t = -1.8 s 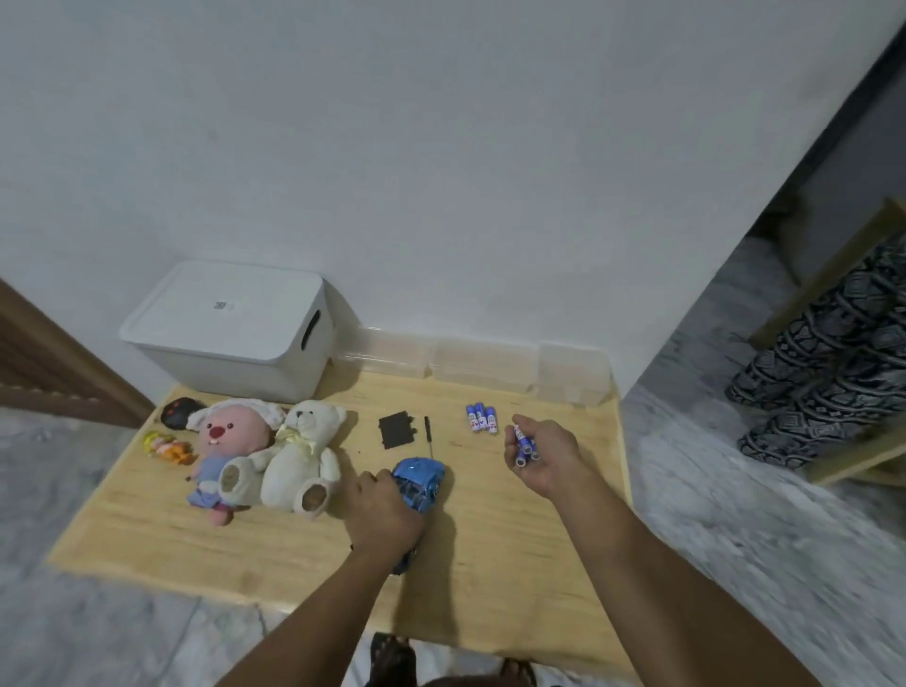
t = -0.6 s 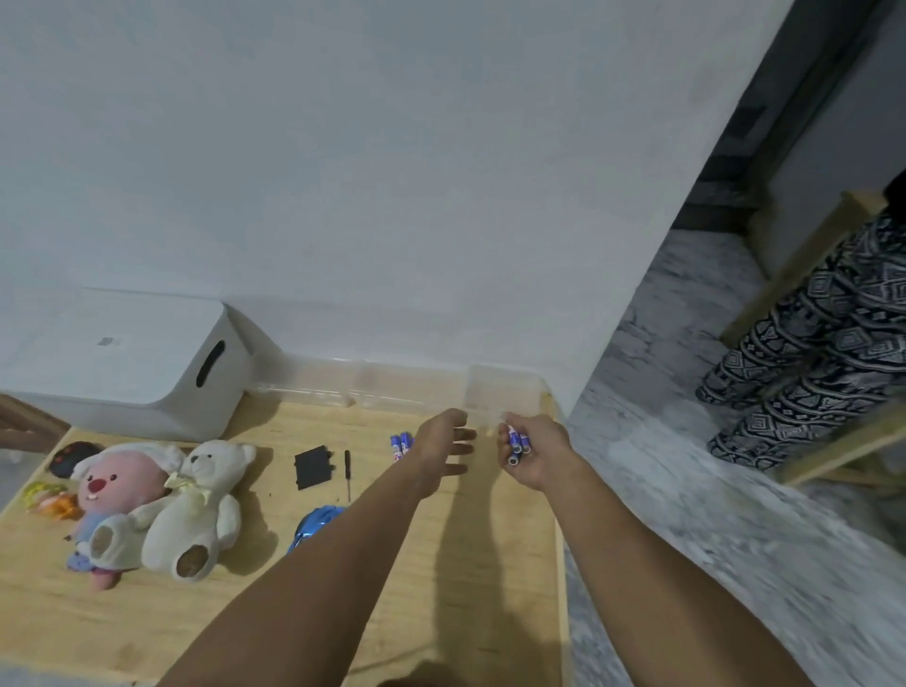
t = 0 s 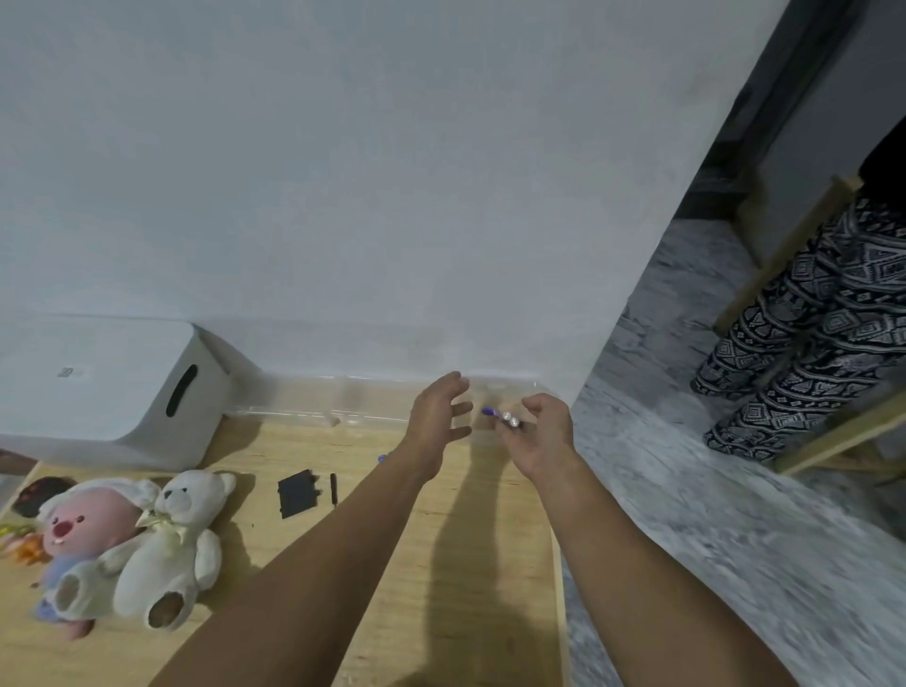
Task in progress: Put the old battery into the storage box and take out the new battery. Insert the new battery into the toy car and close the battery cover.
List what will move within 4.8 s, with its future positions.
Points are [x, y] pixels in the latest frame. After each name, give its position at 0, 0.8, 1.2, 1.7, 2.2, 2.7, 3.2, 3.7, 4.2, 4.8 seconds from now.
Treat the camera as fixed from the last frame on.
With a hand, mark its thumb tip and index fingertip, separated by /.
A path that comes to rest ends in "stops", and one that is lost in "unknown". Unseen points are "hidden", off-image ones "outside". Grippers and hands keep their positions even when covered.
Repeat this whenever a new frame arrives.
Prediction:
blue toy car: [297, 556] [297, 556] [297, 556] [297, 556] [313, 594] [277, 554] [305, 482] [334, 451] [334, 441] [319, 454]
bunch of blue batteries: [503, 416] [481, 407] stops
blue AA battery: [402, 467] [402, 467] [402, 467] [402, 467] [402, 467] [404, 459] [405, 450] [327, 429] [317, 423] [303, 437]
small clear plastic box lid: [503, 382] [497, 404] stops
left hand: [463, 384]/[468, 380] [458, 465]/[465, 416] [462, 467]/[464, 409] [393, 478]/[392, 473] [334, 612]/[278, 579] [268, 548]/[280, 548] [271, 469]/[306, 469] [286, 429]/[319, 413] [286, 424]/[308, 394] [277, 435]/[296, 408]
right hand: [518, 409]/[517, 403] [493, 444]/[509, 416] [494, 454]/[511, 424] [452, 454]/[452, 436] [405, 493]/[397, 462] [423, 485]/[421, 465] [409, 460]/[408, 458] [331, 436]/[333, 425] [328, 425]/[330, 419] [357, 438]/[332, 428]

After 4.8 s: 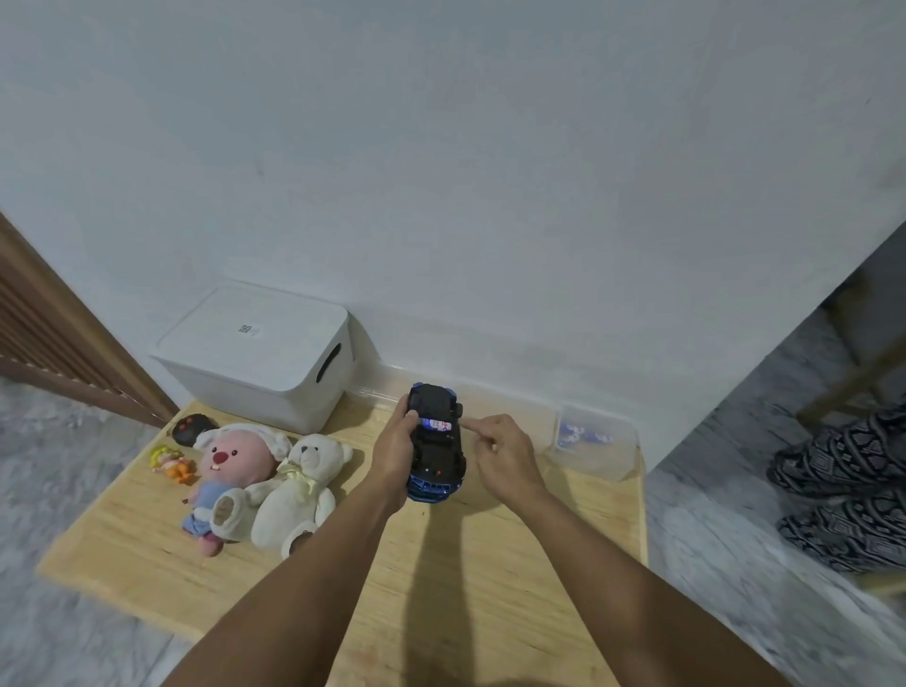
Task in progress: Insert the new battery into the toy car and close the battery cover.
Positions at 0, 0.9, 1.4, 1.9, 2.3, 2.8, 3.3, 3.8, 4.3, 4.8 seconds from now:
blue toy car: [435, 443] [410, 457] [421, 459] [424, 455] [427, 454] [428, 458] [401, 464] [378, 451] [396, 447] [412, 444]
blue AA battery: [435, 424] [410, 440] [418, 438] [426, 435] [432, 436] [430, 439] [408, 447] [382, 434] [401, 431] [417, 426]
blue AA battery: hidden [482, 453] [426, 439] [428, 441] [432, 443] [432, 448] [405, 455] [379, 441] [395, 439] [407, 432]
blue AA battery: [467, 475] [467, 475] [467, 475] [467, 475] [467, 475] [467, 475] [467, 475] [467, 475] [469, 459] [424, 443]
left hand: [418, 416]/[439, 395] [398, 435]/[415, 411] [409, 434]/[425, 404] [410, 420]/[423, 402] [419, 424]/[415, 400] [426, 442]/[421, 408] [395, 433]/[389, 419] [370, 439]/[364, 406] [379, 431]/[389, 404] [396, 427]/[410, 400]
right hand: [484, 434]/[460, 421] [487, 453]/[483, 448] [434, 437]/[428, 427] [440, 441]/[444, 431] [443, 443]/[451, 434] [443, 444]/[456, 435] [413, 438]/[428, 441] [437, 471]/[447, 466] [452, 456]/[455, 456] [418, 433]/[420, 426]

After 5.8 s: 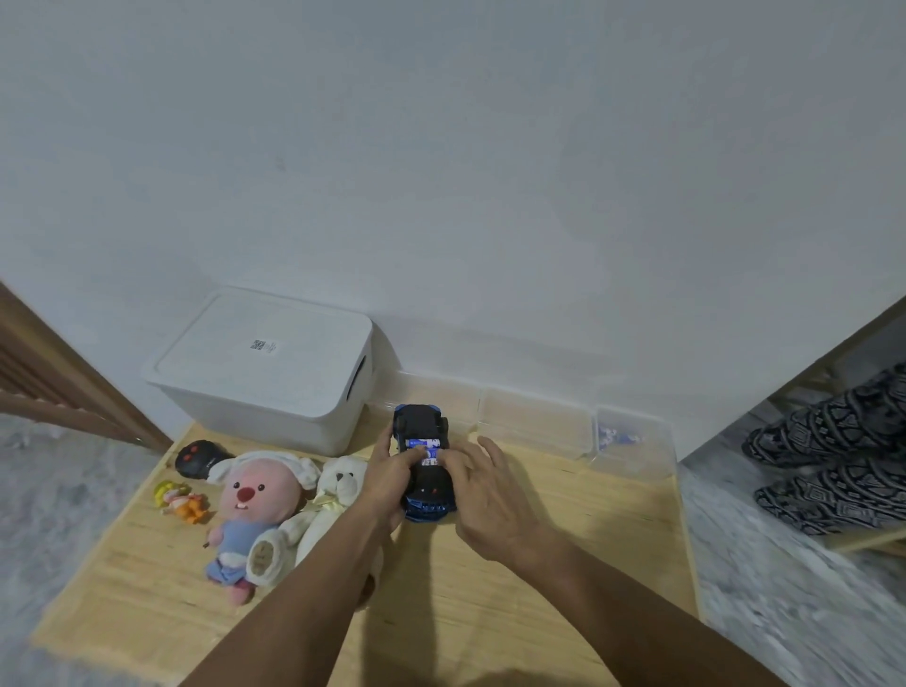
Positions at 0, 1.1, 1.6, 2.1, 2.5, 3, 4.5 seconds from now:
blue toy car: [423, 463] [390, 442] [406, 454] [461, 477] [488, 486] [504, 482] [407, 483]
blue AA battery: [423, 443] [389, 425] [406, 435] [454, 463] hidden hidden hidden
blue AA battery: [428, 453] [389, 435] [407, 446] [460, 471] hidden hidden hidden
blue AA battery: [429, 462] [390, 446] [409, 456] [465, 482] hidden hidden hidden
black battery cover: hidden [431, 494] [464, 441] [474, 449] [498, 472] [515, 469] [410, 475]
left hand: [428, 452]/[410, 417] [374, 414]/[386, 411] [384, 419]/[408, 426] [448, 435]/[476, 460] [478, 440]/[502, 462] [483, 447]/[507, 436] [399, 464]/[396, 442]
right hand: [465, 497]/[447, 459] [427, 498]/[439, 477] [468, 429]/[466, 429] [488, 446]/[482, 428] [509, 460]/[495, 445] [529, 453]/[515, 441] [481, 507]/[477, 496]

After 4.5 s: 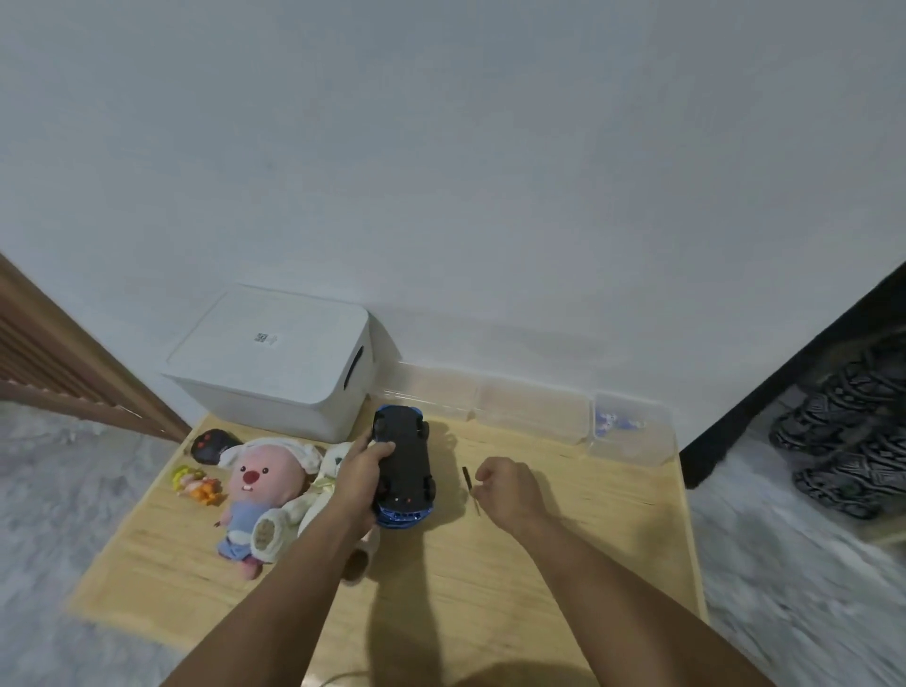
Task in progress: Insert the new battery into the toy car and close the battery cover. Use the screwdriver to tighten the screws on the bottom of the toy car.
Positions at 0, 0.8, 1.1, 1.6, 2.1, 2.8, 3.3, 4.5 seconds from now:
blue toy car: [402, 466] [406, 458] [409, 459] [412, 456] [416, 448] [419, 424] stops
black battery cover: [405, 459] [409, 452] [412, 454] [415, 451] [417, 443] [422, 420] stops
left hand: [393, 448]/[392, 428] [398, 438]/[403, 418] [401, 438]/[405, 419] [404, 435]/[410, 417] [408, 430]/[419, 406] [413, 403]/[411, 370] [420, 403]/[413, 367] [423, 398]/[416, 362]
right hand: [477, 491]/[474, 480] [475, 508]/[469, 496] [464, 502]/[462, 506] [463, 439]/[460, 440] [436, 418]/[431, 420] [437, 394]/[433, 396] [442, 394]/[438, 400] [440, 403]/[435, 392]

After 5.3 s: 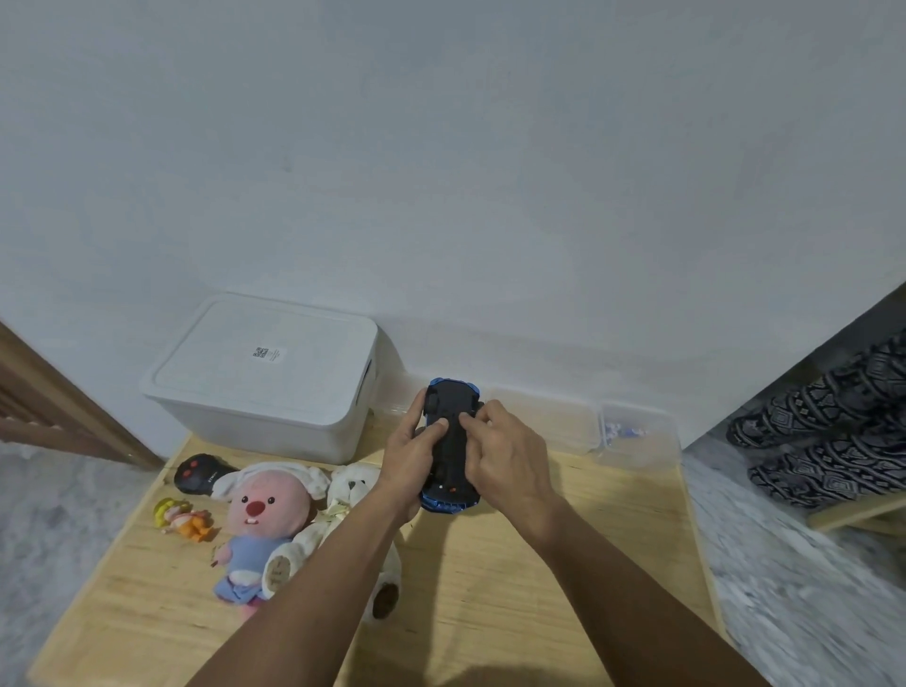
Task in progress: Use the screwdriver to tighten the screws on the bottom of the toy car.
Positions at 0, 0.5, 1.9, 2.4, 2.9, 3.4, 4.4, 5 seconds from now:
blue toy car: [450, 445] [445, 442] [445, 440] [446, 443] [447, 443] [451, 447] [435, 470] [474, 518]
small black screwdriver: hidden [515, 414] [470, 399] [471, 401] [474, 395] [473, 409] [472, 434] [516, 494]
left hand: [448, 422]/[443, 384] [440, 416]/[435, 383] [448, 415]/[430, 382] [447, 417]/[428, 387] [447, 417]/[428, 386] [452, 423]/[434, 390] [430, 445]/[452, 453] [484, 498]/[471, 479]
right hand: [473, 431]/[461, 422] [524, 403]/[515, 384] [475, 389]/[464, 371] [469, 388]/[460, 379] [471, 377]/[472, 379] [468, 361]/[504, 407] [473, 465]/[450, 450] [509, 524]/[488, 518]

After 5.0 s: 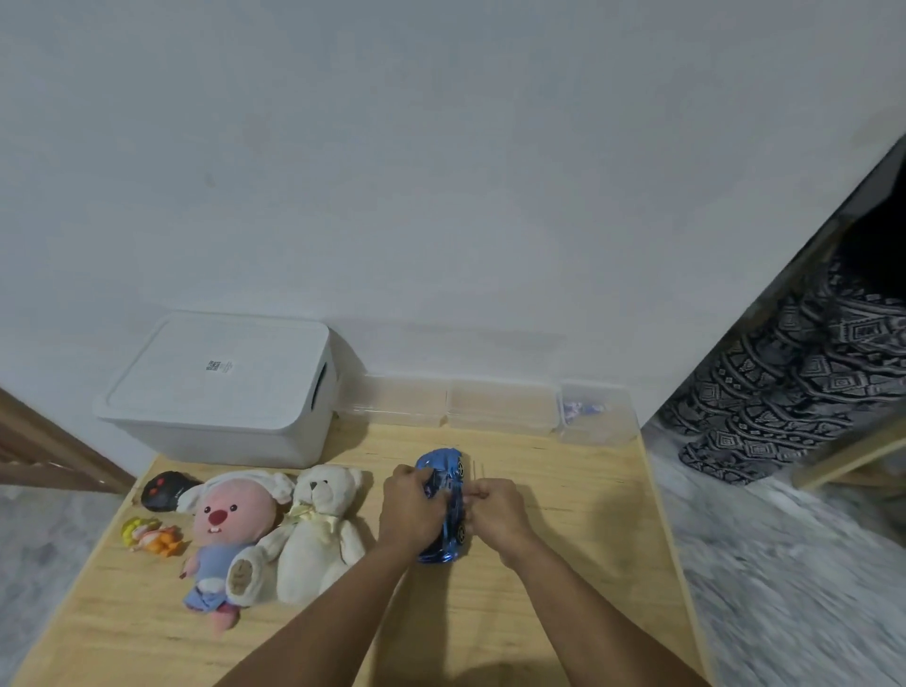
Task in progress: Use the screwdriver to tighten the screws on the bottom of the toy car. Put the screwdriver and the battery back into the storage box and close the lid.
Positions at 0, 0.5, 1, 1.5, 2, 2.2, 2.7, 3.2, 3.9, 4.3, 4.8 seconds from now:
small black screwdriver: [473, 477] [524, 450] [521, 428] [461, 425] [413, 391] [390, 389] stops
long clear plastic box lid: [395, 397] [395, 397] [395, 397] [402, 393] [399, 373] [402, 381] [401, 393] stops
left hand: [444, 484]/[433, 468] [469, 456]/[448, 429] [481, 398]/[475, 413] [410, 379]/[399, 409] [405, 349]/[392, 363] [398, 367]/[393, 379] [393, 419]/[378, 391] [401, 435]/[383, 397] [506, 448]/[503, 395] [508, 454]/[503, 396] [512, 450]/[513, 393]
right hand: [470, 507]/[448, 503] [526, 467]/[530, 459] [528, 443]/[531, 438] [480, 428]/[469, 425] [450, 395]/[434, 387] [455, 396]/[443, 387] [445, 414]/[433, 399] [453, 420]/[435, 399] [553, 438]/[545, 415] [551, 439]/[544, 413] [579, 446]/[585, 422]

